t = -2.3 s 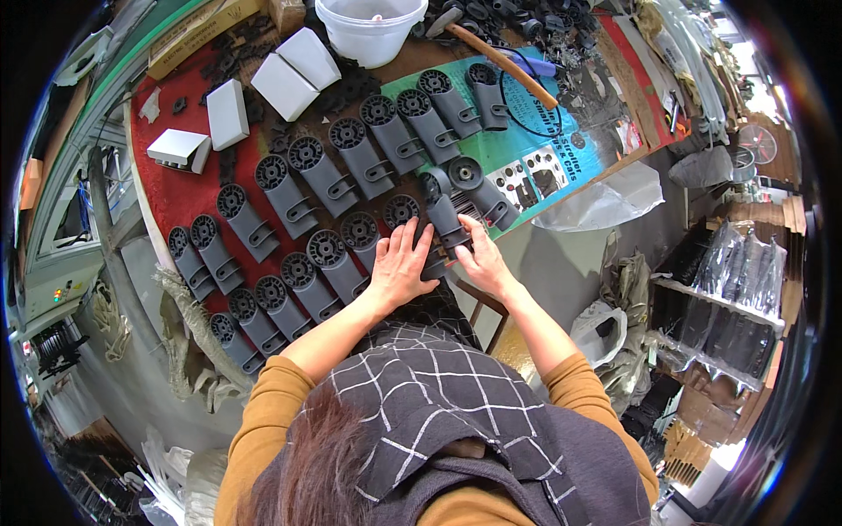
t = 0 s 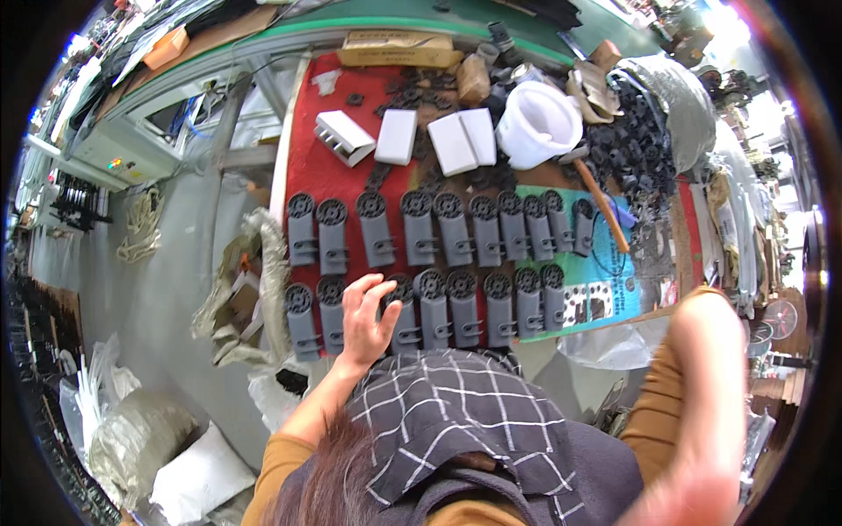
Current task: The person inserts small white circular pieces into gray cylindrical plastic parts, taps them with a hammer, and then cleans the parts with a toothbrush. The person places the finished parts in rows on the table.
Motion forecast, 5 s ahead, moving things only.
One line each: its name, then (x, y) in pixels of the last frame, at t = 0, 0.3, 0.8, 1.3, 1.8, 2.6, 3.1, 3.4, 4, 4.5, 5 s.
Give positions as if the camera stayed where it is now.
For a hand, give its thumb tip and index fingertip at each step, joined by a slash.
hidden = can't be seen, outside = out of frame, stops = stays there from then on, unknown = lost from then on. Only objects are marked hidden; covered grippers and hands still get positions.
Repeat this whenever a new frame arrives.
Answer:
small white cardboard box: (451, 145) (451, 145) (435, 151) (414, 99) (406, 99) stops
small white cardboard box: (479, 135) (479, 135) (463, 132) (434, 92) (430, 101) stops
stack of black plastic gears: hidden hidden hidden hidden hidden (416, 177) (406, 181) (431, 181) (463, 179) (439, 173) (435, 211)
left hand: (400, 304)/(389, 285) (404, 276)/(394, 263) (415, 231)/(403, 214) (410, 144)/(419, 100) (427, 172)/(430, 148) (421, 184)/(410, 175) (410, 186)/(407, 175) (441, 185)/(432, 174) (455, 191)/(439, 171) (416, 156)/(427, 154) (401, 191)/(436, 189)

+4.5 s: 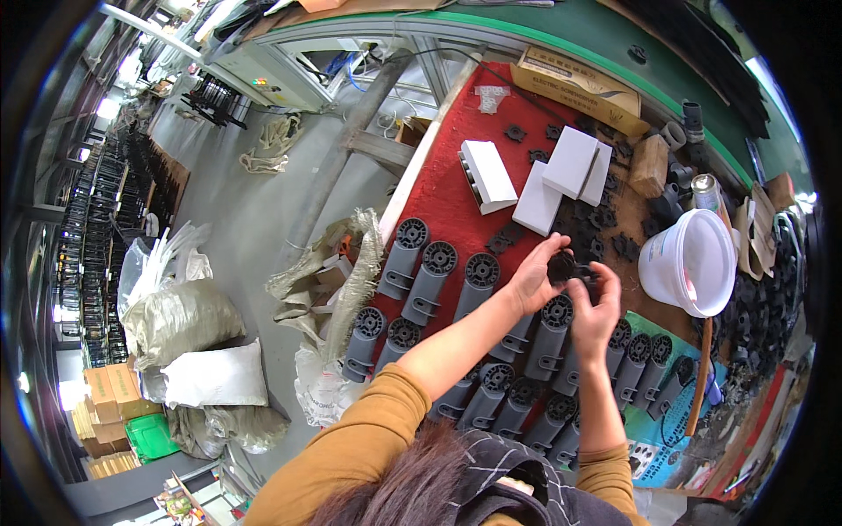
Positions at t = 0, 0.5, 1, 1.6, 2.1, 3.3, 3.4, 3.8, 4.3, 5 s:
stack of black plastic gears: (568, 270) (535, 327) (503, 387) (503, 394) (468, 347) (495, 392) (492, 394) (500, 392) (521, 404) (538, 380)
left hand: (554, 237)/(567, 238) (514, 284)/(550, 304) (498, 333)/(530, 362) (507, 345)/(533, 366) (452, 314)/(482, 331) (496, 338)/(532, 357) (499, 340)/(532, 360) (506, 342)/(539, 357) (516, 373)/(555, 365) (528, 409)/(548, 355)
right hand: (572, 284)/(589, 267) (524, 339)/(552, 307) (494, 396)/(510, 361) (489, 404)/(513, 366) (574, 274)/(589, 264) (499, 400)/(518, 365) (498, 403)/(515, 367) (507, 408)/(529, 378) (516, 426)/(547, 388) (685, 262)/(686, 277)

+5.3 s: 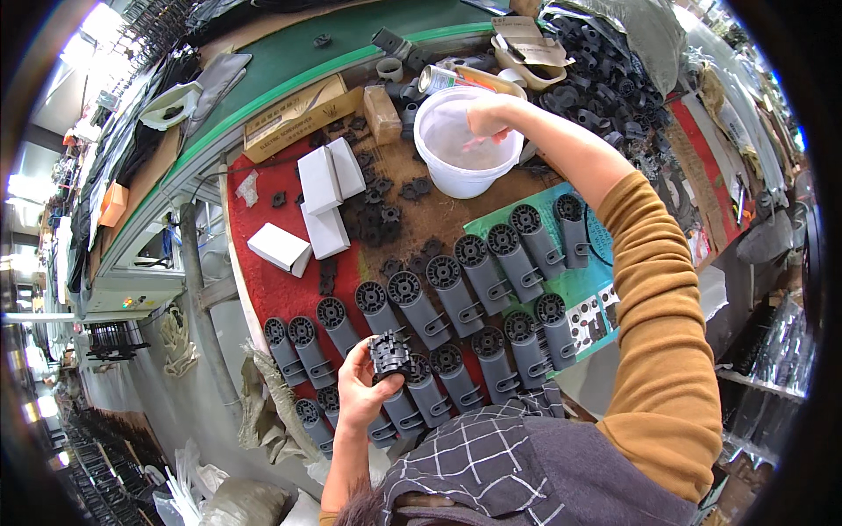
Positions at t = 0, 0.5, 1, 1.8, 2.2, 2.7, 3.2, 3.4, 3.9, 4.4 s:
stack of black plastic gears: (391, 356) (380, 316) (397, 340) (376, 337) (345, 357) (342, 324) (337, 339) (336, 341) (342, 352) (372, 353)
pink toothbrush: (479, 138) (485, 154) (426, 328) (451, 226) (452, 221) (452, 215) (394, 336) (385, 348) (396, 327) (365, 315)
left hand: (404, 379)/(385, 337) (397, 341)/(367, 299) (408, 352)/(367, 313) (386, 350)/(353, 320) (366, 368)/(326, 344) (330, 348)/(339, 308) (301, 357)/(346, 326) (303, 360)/(347, 331) (313, 378)/(339, 337) (381, 382)/(363, 328)
right hand: (482, 144)/(484, 146) (508, 160)/(496, 159) (493, 363)/(459, 345) (494, 251)/(468, 228) (480, 130)/(490, 130) (497, 245)/(479, 225) (439, 365)/(417, 340) (434, 373)/(412, 347) (437, 354)/(421, 329) (393, 386)/(391, 335)

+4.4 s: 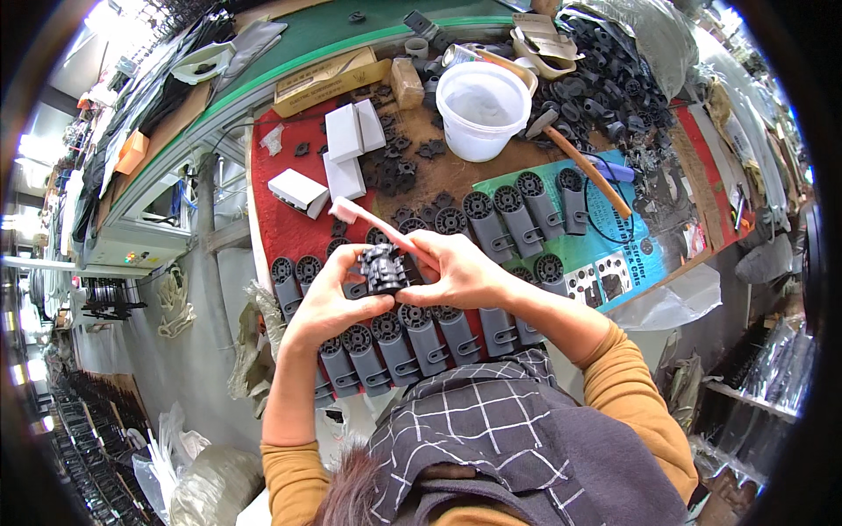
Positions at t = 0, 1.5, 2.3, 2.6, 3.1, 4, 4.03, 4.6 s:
stack of black plastic gears: (383, 268) (350, 256) (329, 245) (330, 245) (327, 244) (398, 284) (401, 285) (431, 277)
pink toothbrush: (382, 227) (368, 245) (366, 273) (352, 275) (374, 248) (489, 124) stops
left hand: (388, 297)/(375, 249) (318, 259)/(356, 247) (291, 254)/(353, 237) (288, 250)/(354, 234) (291, 254)/(350, 241) (384, 297)/(394, 269) (387, 298)/(398, 270) (423, 289)/(428, 262)
right hand: (400, 297)/(403, 254) (428, 268)/(402, 242) (425, 284)/(397, 261) (414, 284)/(382, 263) (435, 262)/(408, 237) (555, 165)/(563, 160) (557, 183)/(568, 177) (538, 224)/(546, 197)

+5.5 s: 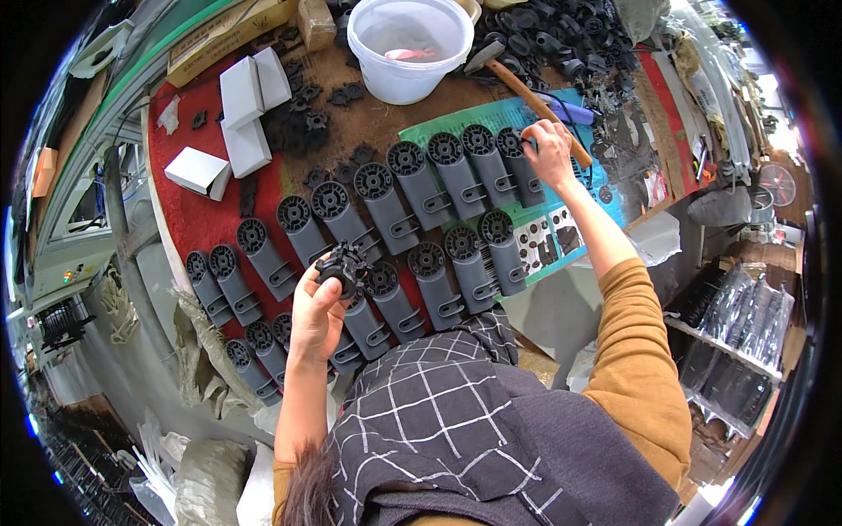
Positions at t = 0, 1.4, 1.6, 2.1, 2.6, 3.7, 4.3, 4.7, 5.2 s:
stack of black plastic gears: (343, 268) (370, 255) (370, 256) (331, 268) (333, 261) (334, 257) (346, 252) (328, 262) (326, 258)
left hand: (333, 281)/(339, 253) (369, 272)/(366, 228) (368, 269)/(368, 234) (324, 277)/(326, 248) (326, 271)/(328, 242) (331, 267)/(334, 246) (344, 264)/(342, 233) (329, 267)/(327, 246) (323, 264)/(322, 245)
right hand: (526, 143)/(527, 138) (391, 242)/(386, 238) (415, 228)/(410, 221) (491, 144)/(486, 140) (493, 153)/(479, 144) (455, 157)/(452, 150) (382, 239)/(377, 231) (416, 175)/(417, 168) (424, 168)/(415, 160)

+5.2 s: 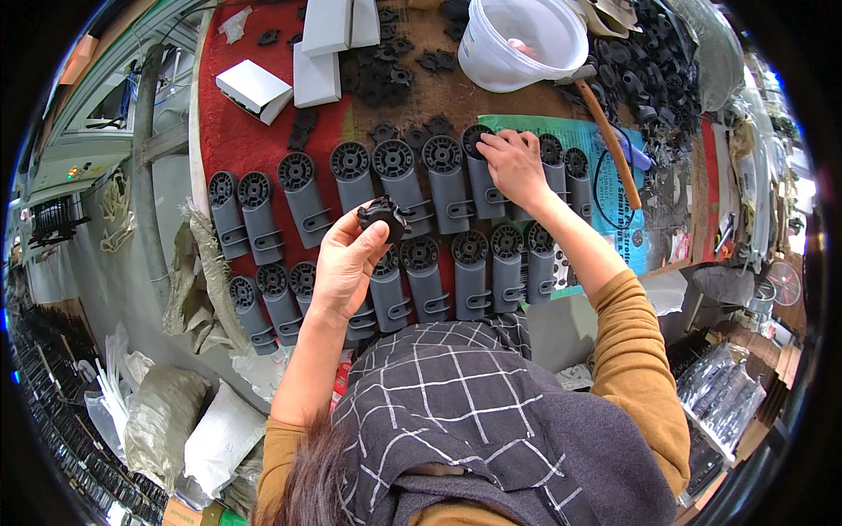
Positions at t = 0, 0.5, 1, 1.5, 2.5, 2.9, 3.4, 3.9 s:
stack of black plastic gears: (383, 218) (381, 217) (364, 215) (361, 213) (342, 220) (337, 219) (334, 219) (321, 222)
left hand: (381, 223)/(381, 203) (383, 223)/(382, 195) (360, 222)/(359, 210) (356, 220)/(357, 207) (336, 223)/(337, 207) (330, 223)/(332, 208) (332, 223)/(332, 206) (317, 219)/(317, 199)
right hand: (490, 158)/(484, 148) (440, 189)/(434, 179) (457, 160)/(458, 152) (448, 161)/(445, 144) (409, 155)/(415, 156) (406, 168)/(400, 150) (401, 167)/(398, 150) (359, 190)/(362, 186)

